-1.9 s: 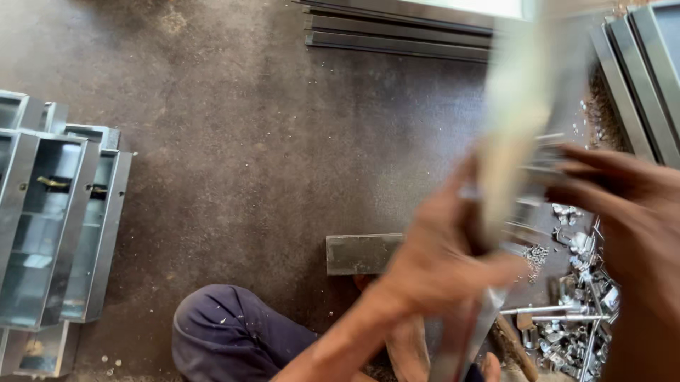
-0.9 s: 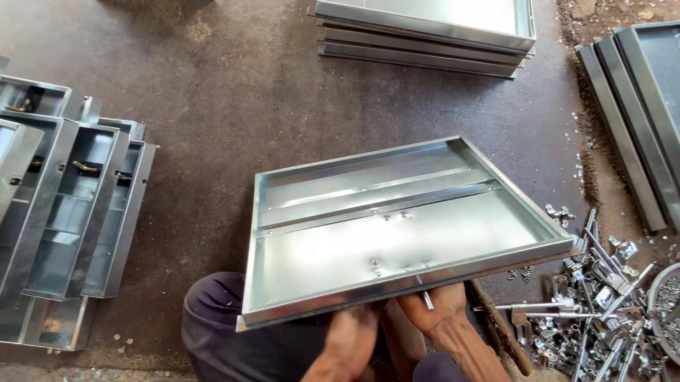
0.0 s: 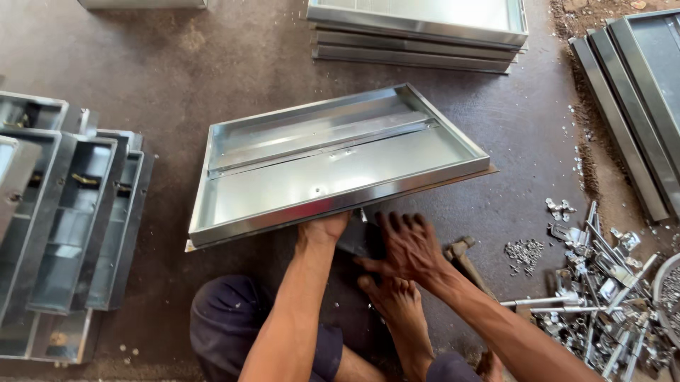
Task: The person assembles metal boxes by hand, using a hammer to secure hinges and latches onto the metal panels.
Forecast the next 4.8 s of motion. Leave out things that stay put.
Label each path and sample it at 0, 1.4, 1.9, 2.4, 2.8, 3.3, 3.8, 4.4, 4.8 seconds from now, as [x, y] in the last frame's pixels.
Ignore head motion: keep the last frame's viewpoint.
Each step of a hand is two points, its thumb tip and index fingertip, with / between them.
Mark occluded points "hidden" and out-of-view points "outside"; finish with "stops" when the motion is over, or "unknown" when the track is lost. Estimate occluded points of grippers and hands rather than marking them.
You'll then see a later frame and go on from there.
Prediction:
ribbed metal box panel with latch: [335, 164] [338, 170] [330, 166] [341, 163] [334, 164] [333, 160] [344, 180] [370, 168] [374, 161]
wooden-handled hammer: [473, 274] [496, 302] [456, 242] [406, 182] [404, 178] [535, 92] [392, 209] [497, 162] [501, 156]
left hand: [313, 185]/[324, 173] [331, 209]/[342, 204] [331, 206]/[342, 201] [334, 205]/[345, 201] [335, 203]/[346, 200] [335, 202]/[346, 198] [337, 202]/[349, 198] [358, 210]/[369, 206] [361, 205]/[372, 199]
right hand: [359, 260]/[380, 213] [527, 344]/[523, 335] [493, 297]/[496, 283] [426, 241]/[431, 245] [420, 232]/[426, 241] [454, 243]/[445, 239] [418, 252]/[424, 265] [466, 221]/[485, 220] [472, 214]/[489, 212]

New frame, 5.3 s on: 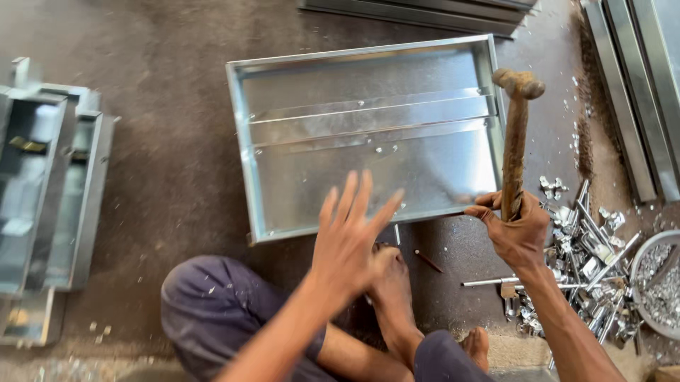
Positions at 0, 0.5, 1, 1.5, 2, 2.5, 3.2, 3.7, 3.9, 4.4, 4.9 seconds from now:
ribbed metal box panel with latch: [372, 136] [381, 140] [381, 142] [386, 151] [408, 148] outside outside outside outside stops
wooden-handled hammer: [514, 149] [417, 176] [438, 158] [492, 260] [476, 242] [453, 219] stops
rectangular steel anvil block: hidden hidden hidden hidden hidden [355, 98] [355, 98] [355, 98] [355, 98] [360, 93] [374, 202]
left hand: [385, 247]/[394, 198] [352, 220]/[399, 174] [353, 214]/[403, 172] [356, 226]/[404, 185] [385, 212]/[397, 195] [656, 31]/outside [484, 194]/[510, 158] [483, 191]/[504, 159] [487, 193]/[496, 166] [374, 130]/[336, 75] [345, 216]/[377, 175]
right hand: [474, 203]/[491, 203] [441, 234]/[442, 251] [454, 211]/[447, 234] [428, 226]/[426, 240] [497, 289]/[512, 283] outside outside outside [577, 62]/[584, 44] [419, 17]/outside [372, 212]/[377, 209]

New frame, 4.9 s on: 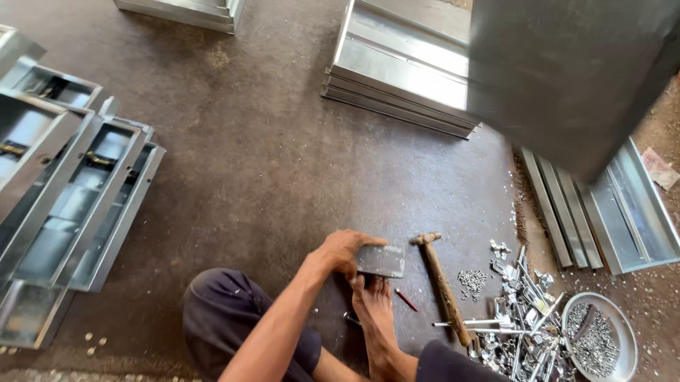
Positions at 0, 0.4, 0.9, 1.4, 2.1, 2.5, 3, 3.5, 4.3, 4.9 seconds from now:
ribbed metal box panel: [568, 80] [434, 189] [377, 217] stops
wooden-handled hammer: [443, 286] [443, 286] [443, 286] [443, 286] [443, 286] [443, 286] [443, 286] [465, 317] outside [484, 378]
rectangular steel anvil block: [380, 260] [392, 270] hidden hidden hidden hidden hidden hidden hidden hidden
small metal latch bracket: hidden hidden hidden hidden [520, 351] [464, 325] [495, 326] [473, 340] [479, 320] [474, 311]
left hand: [354, 272]/[382, 236] [358, 243]/[342, 225] [310, 270]/[308, 264] [372, 349]/[373, 324] [525, 355]/[530, 336] [471, 328]/[472, 319] [505, 335]/[503, 325] [479, 349]/[478, 348] [472, 328]/[471, 314] [482, 318]/[475, 315]
right hand: [373, 272]/[376, 269] [442, 211]/[447, 211] [454, 292]/[455, 295] [513, 340]/[516, 331] [525, 353]/[516, 346] [498, 347]/[500, 343] outside/[531, 371] [498, 331]/[510, 316] outside outside

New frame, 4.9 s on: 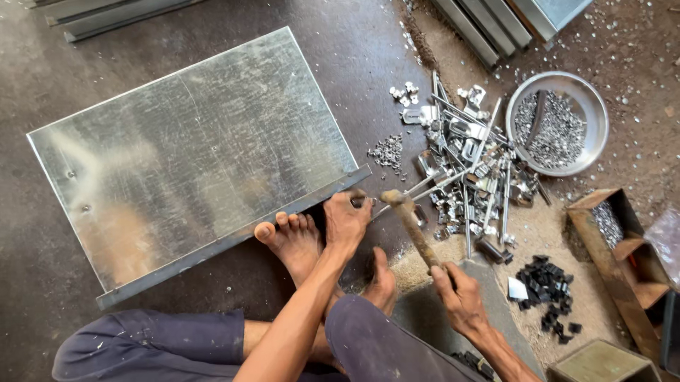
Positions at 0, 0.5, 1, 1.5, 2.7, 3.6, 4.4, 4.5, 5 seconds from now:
wooden-handled hammer: [418, 239] [415, 242] [437, 246] [429, 276] [410, 260] stops
sliding bolt latch with rod: hidden hidden hidden hidden [411, 189] [240, 210] [251, 253] [247, 233] [230, 161]
small metal latch bracket: [358, 198] [360, 205] [378, 208] [388, 210] [157, 215] [103, 178] stops
left hand: [369, 200]/[364, 199] [365, 202]/[362, 206] [383, 212]/[377, 194] [391, 211]/[385, 207] [195, 177]/[188, 174] [187, 205]/[183, 196] [208, 201]/[209, 193] [216, 207]/[220, 198] [239, 207]/[228, 193]
right hand: [436, 270]/[437, 285] [437, 275]/[435, 278] [456, 282]/[452, 295] [459, 286]/[465, 271] [424, 203]/[435, 201] [267, 211]/[261, 220] [269, 241]/[275, 257] [273, 223]/[278, 240] [257, 183]/[241, 180]

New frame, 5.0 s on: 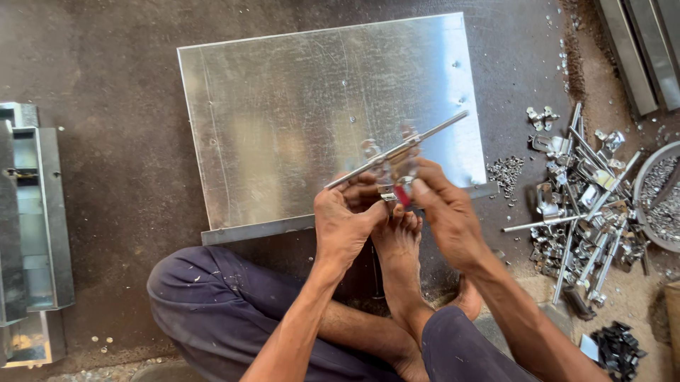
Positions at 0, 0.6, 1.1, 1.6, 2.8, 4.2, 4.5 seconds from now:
short red pencil: [428, 221] [428, 221] [428, 221] hidden [415, 215] [356, 212] [371, 140]
sliding bolt latch with rod: [396, 154] [353, 191] [356, 182] [357, 188] stops
left hand: [386, 202]/[377, 184] [367, 231]/[374, 220] [344, 214]/[342, 195] [355, 166]/[337, 154] [359, 200]/[347, 137] [359, 197]/[347, 136] [359, 198]/[352, 133]
right hand: [422, 188]/[401, 177] [385, 210]/[366, 210] [387, 184]/[375, 172] [397, 189]/[369, 176] [409, 223]/[409, 209] [353, 220]/[349, 207] [369, 144]/[369, 136]

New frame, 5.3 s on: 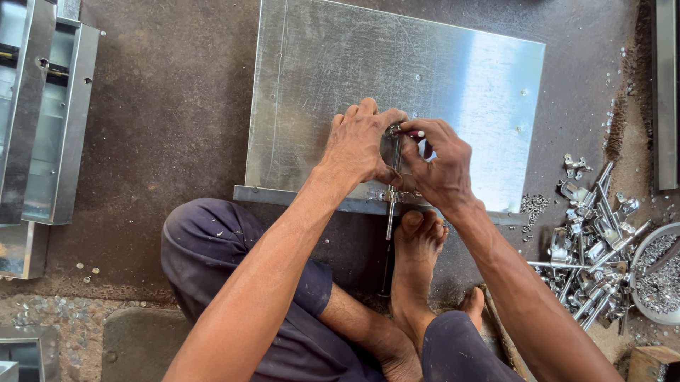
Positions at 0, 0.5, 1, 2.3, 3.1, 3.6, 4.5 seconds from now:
ribbed metal box panel: [393, 108] [393, 108] [393, 108] [393, 108] [393, 108] [393, 108] [410, 124]
short red pencil: [412, 133] [474, 150] [437, 199] [454, 189] [460, 202] [458, 247] [458, 247]
sliding bolt latch with rod: [394, 180] [396, 180] [402, 186] [401, 172] [408, 206] [374, 241] [370, 245]
small metal latch bracket: hidden hidden hidden [431, 187] [469, 216] [490, 232] [476, 241]
left hand: [396, 188]/[404, 124] [398, 187]/[406, 118] [403, 168]/[394, 157] [424, 195]/[430, 178] [368, 236]/[399, 204] [357, 223]/[363, 224] [362, 203]/[366, 205]
right hand: [408, 139]/[409, 127] [453, 152]/[452, 145] [437, 205]/[431, 197] [447, 193]/[447, 182] [455, 210]/[461, 203] [511, 227]/[500, 226] [544, 197]/[543, 212]

